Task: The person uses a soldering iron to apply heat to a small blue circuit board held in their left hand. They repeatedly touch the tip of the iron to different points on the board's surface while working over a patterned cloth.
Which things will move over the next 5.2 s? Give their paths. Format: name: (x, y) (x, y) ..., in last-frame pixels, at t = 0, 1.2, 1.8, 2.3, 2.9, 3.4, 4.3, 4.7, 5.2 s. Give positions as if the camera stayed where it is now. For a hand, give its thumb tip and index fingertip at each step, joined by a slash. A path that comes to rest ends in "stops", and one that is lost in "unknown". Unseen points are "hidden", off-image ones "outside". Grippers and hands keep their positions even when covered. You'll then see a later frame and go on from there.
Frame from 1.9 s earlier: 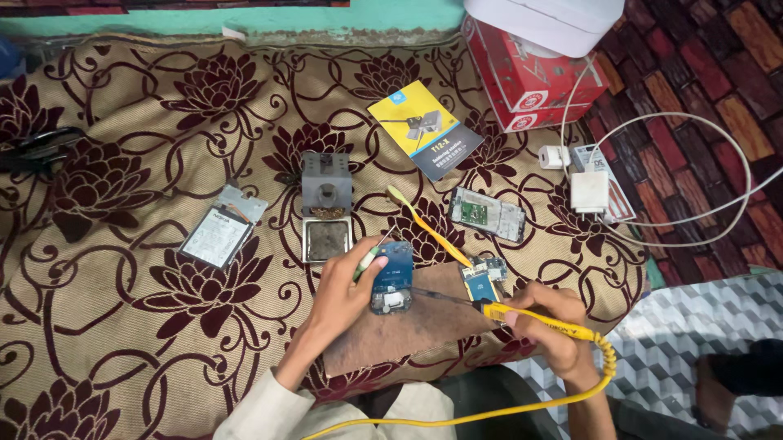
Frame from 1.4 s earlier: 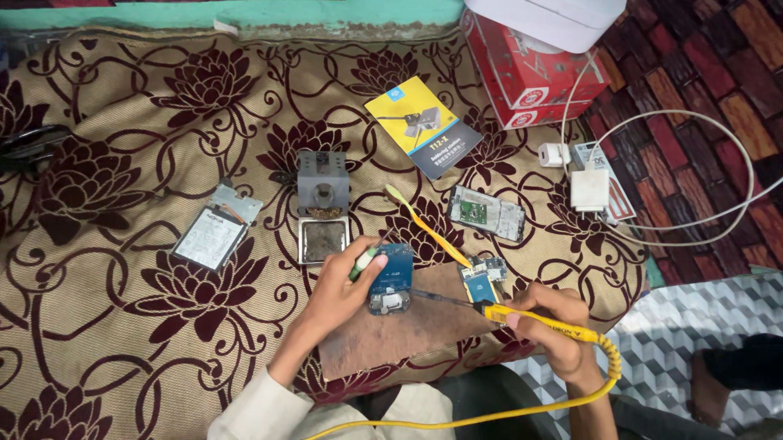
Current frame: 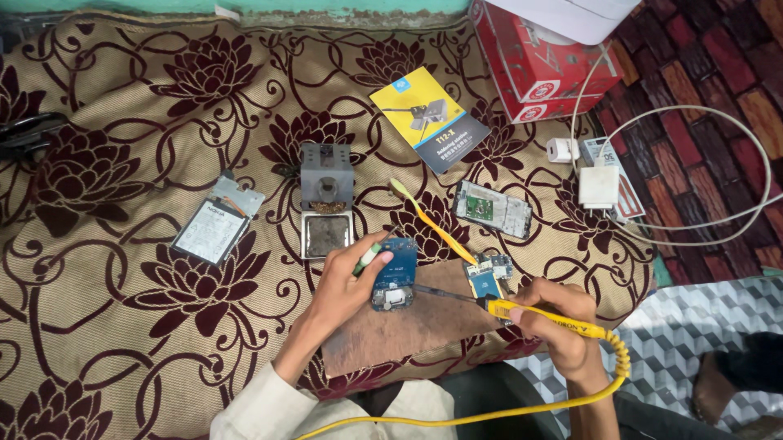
small blue circuit board: (394, 274) (396, 272) (397, 273) (398, 273) (399, 270) (399, 271) (391, 260) stops
yellow soldering iron: (524, 313) (520, 311) (519, 293) (517, 311) (471, 361) (501, 326) (498, 250) (503, 249) (513, 310)
green-handled screwdriver: (371, 254) (374, 253) (374, 253) (375, 254) (378, 253) (377, 253) (361, 243) (359, 248) (357, 266)
left hand: (391, 259)/(390, 235) (394, 257)/(393, 233) (393, 257)/(391, 231) (394, 258)/(394, 235) (394, 254)/(393, 232) (395, 252)/(394, 230) (376, 239)/(378, 229) (371, 244)/(369, 233) (372, 262)/(362, 262)
right hand: (522, 312)/(522, 313) (512, 311)/(520, 309) (513, 295)/(523, 294) (513, 319)/(501, 307) (457, 358)/(465, 348) (491, 329)/(494, 325) (486, 243)/(479, 248) (493, 241)/(486, 246) (504, 302)/(503, 293)

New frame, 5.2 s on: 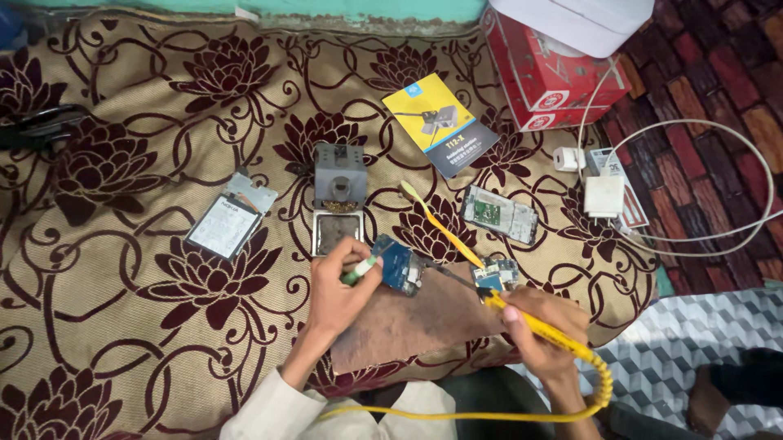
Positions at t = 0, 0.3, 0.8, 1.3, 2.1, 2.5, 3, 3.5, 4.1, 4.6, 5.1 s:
yellow soldering iron: (517, 314) (499, 326) (487, 344) (471, 363) (480, 347) (521, 298) (520, 290) (520, 287) (517, 300) (513, 309) (504, 318)
green-handled screwdriver: (363, 266) (364, 270) (367, 278) (367, 280) (367, 278) (363, 272) (353, 265) stops
left hand: (378, 263)/(369, 262) (379, 266)/(368, 269) (382, 278)/(367, 277) (380, 282)/(367, 278) (381, 279)/(371, 277) (377, 272)/(364, 274) (371, 268)/(369, 239) (366, 267)/(365, 240) (373, 266)/(370, 260) stops
right hand: (509, 305)/(508, 297) (486, 316)/(486, 308) (475, 332)/(477, 321) (456, 341)/(459, 333) (463, 329)/(463, 329) (514, 287)/(509, 287) (520, 279)/(512, 287) (519, 277)/(515, 284) (513, 291)/(507, 294) (502, 298)/(503, 303) (492, 306)/(494, 310)

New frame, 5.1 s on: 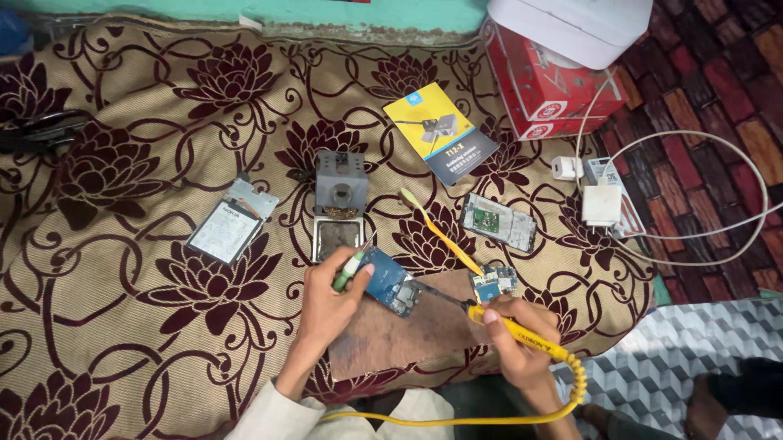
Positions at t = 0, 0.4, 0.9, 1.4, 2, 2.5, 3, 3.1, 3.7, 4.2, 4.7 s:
yellow soldering iron: (503, 325) (507, 320) (523, 305) (525, 304) (521, 304) (523, 307) (521, 305) (521, 305) (524, 309) stops
left hand: (371, 269)/(367, 267) (370, 269)/(370, 251) (371, 269)/(372, 245) stops
right hand: (491, 314)/(493, 317) (496, 309)/(496, 310) (520, 297)/(511, 297) (525, 295)/(517, 296) (519, 296)/(514, 301) (522, 298)/(517, 301) (519, 296)/(516, 304) (518, 296)/(515, 302) (523, 305)/(519, 305) (518, 309)/(512, 305) (517, 310)/(511, 304)

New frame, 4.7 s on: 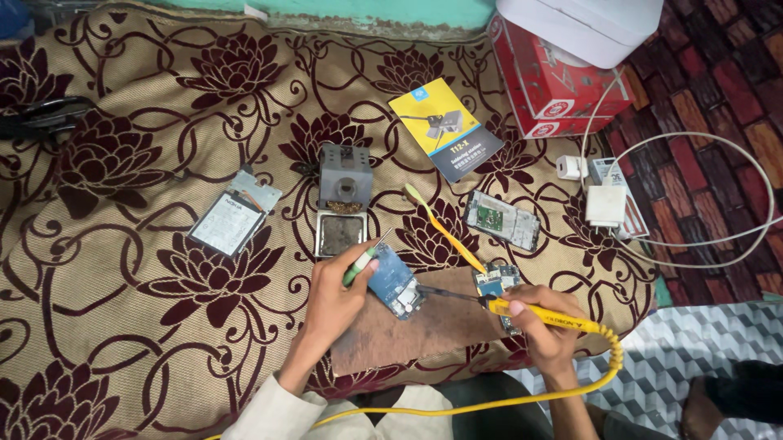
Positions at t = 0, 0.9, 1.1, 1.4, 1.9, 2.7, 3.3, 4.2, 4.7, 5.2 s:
small blue circuit board: (393, 280) (373, 305) (368, 304) stops
yellow soldering iron: (521, 312) (492, 325) (483, 322) (473, 311) (472, 304) (475, 299) (480, 293) stops
green-handled screwdriver: (362, 262) (331, 292) (323, 293) (318, 291) (338, 298) (353, 298) stops
left hand: (376, 265)/(377, 238) (341, 295)/(337, 281) (333, 299)/(327, 292) (332, 295)/(317, 290) (343, 302)/(339, 291) (342, 309)/(343, 300) (333, 326)/(345, 303) (326, 330)/(343, 300) stops
right hand: (518, 308)/(512, 303) (477, 320)/(477, 317) (467, 318)/(467, 315) (458, 307)/(459, 305) (456, 300)/(458, 303) (460, 295)/(463, 301) (470, 288)/(469, 293) (465, 287)/(466, 293) (467, 283)/(472, 290) (468, 284)/(469, 287)

